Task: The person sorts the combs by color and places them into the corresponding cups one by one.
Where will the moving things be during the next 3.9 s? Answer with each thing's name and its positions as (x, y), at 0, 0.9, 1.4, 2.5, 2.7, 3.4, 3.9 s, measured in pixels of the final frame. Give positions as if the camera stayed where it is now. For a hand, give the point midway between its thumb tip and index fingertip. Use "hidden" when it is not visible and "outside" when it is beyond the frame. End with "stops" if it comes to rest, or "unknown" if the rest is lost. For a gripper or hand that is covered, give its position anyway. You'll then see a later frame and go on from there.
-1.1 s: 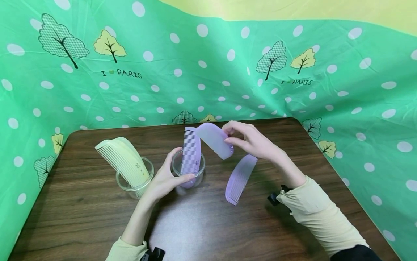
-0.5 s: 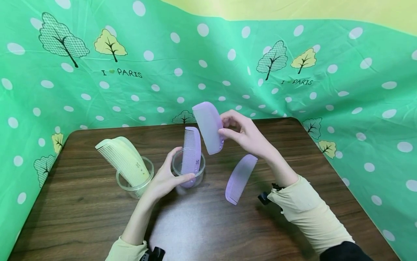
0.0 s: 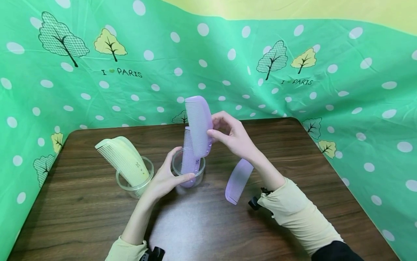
purple comb: (199, 126) (189, 141) (189, 147) (189, 155) stops
right hand: (215, 129) (204, 142) (204, 146) (204, 155) (205, 154) (213, 150) (221, 157)

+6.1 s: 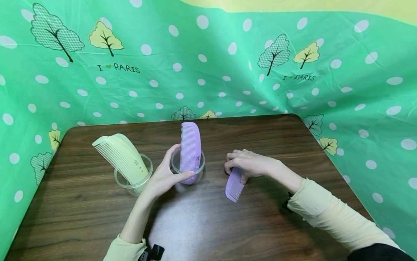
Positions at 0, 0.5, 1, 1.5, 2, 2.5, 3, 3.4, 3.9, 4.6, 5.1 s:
purple comb: (238, 178) (240, 178) (243, 178) (244, 175) (240, 165) (233, 151) (229, 138) (223, 125) (213, 111) (198, 129) (196, 138)
right hand: (244, 181) (249, 180) (249, 178) (255, 170) (251, 162) (243, 149) (240, 135) (237, 123) (228, 109) (211, 124) (208, 132)

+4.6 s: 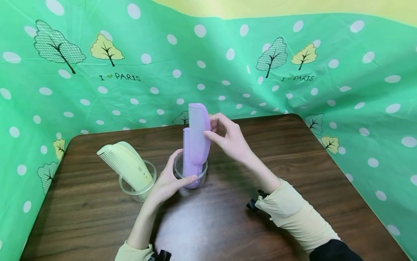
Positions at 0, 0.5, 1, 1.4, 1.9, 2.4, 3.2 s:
purple comb: (199, 134) (197, 143) (195, 148) (195, 153) stops
right hand: (212, 128) (209, 136) (207, 141) (209, 146) (210, 150) (209, 152) (214, 151)

